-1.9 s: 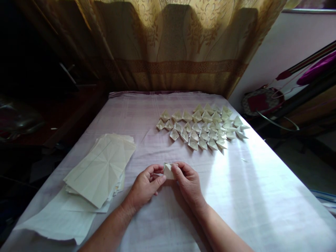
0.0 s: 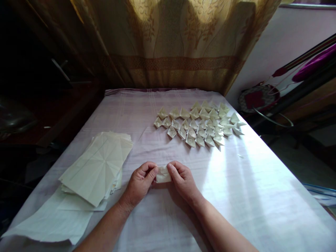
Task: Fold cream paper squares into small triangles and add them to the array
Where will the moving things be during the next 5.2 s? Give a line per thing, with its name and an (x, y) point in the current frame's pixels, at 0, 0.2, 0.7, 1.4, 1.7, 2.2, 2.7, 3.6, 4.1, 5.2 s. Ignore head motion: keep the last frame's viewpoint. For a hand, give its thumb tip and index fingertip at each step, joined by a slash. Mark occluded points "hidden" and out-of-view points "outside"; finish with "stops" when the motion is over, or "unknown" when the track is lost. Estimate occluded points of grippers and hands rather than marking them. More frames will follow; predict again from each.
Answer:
small folded cream paper: (163, 174) (162, 172) (160, 168) (160, 163) (160, 165) (164, 170) (162, 172) (164, 171) (163, 171) (163, 177)
left hand: (161, 169)/(158, 173) (157, 165)/(155, 169) (156, 165)/(152, 169) (155, 164)/(150, 169) (157, 168)/(152, 167) (158, 174)/(162, 172) (158, 174)/(162, 167) (159, 174)/(163, 166) (158, 174)/(163, 166) (160, 198)/(166, 186)
right hand: (168, 164)/(171, 176) (168, 164)/(169, 176) (166, 165)/(168, 179) (163, 172)/(168, 180) (166, 169)/(168, 177) (169, 170)/(166, 170) (163, 177)/(161, 163) (173, 185)/(168, 171) (161, 179)/(163, 162) (167, 192)/(167, 175)

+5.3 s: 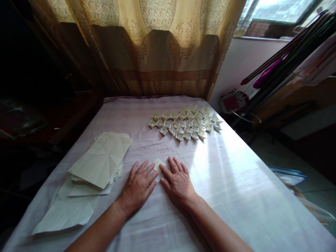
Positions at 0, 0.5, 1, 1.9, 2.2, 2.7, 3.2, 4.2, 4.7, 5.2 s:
left hand: (156, 181)/(160, 172) (156, 181)/(159, 173) (156, 181)/(159, 172) (155, 181)/(158, 173) (156, 181)/(159, 172) (154, 181)/(159, 172) (152, 179)/(158, 170) (158, 170)/(158, 172) (154, 166)/(152, 170) (153, 167)/(151, 169)
right hand: (160, 178)/(160, 165) (159, 172)/(159, 160) (165, 175)/(163, 163) (157, 170)/(154, 163) (159, 166)/(157, 157) (162, 173)/(159, 164) (167, 173)/(163, 166) (164, 170)/(162, 170) (165, 166)/(164, 169) (165, 165)/(165, 168)

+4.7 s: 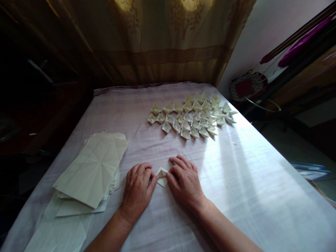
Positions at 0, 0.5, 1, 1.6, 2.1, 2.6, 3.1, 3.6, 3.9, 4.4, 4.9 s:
left hand: (156, 174)/(154, 178) (156, 174)/(153, 177) (156, 175)/(153, 177) (156, 175)/(155, 175) (156, 175)/(159, 174) (155, 176)/(162, 169) (155, 175)/(161, 168) (152, 175)/(162, 167) (151, 175)/(162, 167) (161, 171)/(160, 169) (161, 175)/(159, 173)
right hand: (169, 172)/(168, 175) (169, 171)/(169, 175) (169, 171)/(169, 175) (169, 171)/(168, 171) (165, 172)/(165, 171) (169, 171)/(166, 172) (172, 171)/(171, 169) (169, 171)/(169, 169) (164, 172)/(167, 168) (173, 172)/(167, 171) (173, 172)/(168, 168)

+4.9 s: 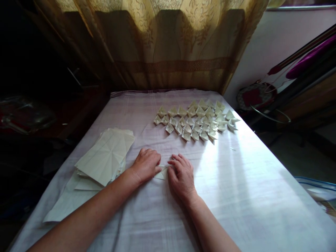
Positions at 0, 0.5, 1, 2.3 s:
small folded cream paper: (163, 172) (164, 166) (161, 169) (160, 171)
left hand: (160, 168)/(158, 167) (158, 165)/(157, 167) (156, 172)/(158, 173) (154, 172)/(153, 173)
right hand: (172, 167)/(167, 164) (165, 170)/(166, 163) (163, 169)/(164, 173) (165, 170)/(168, 175)

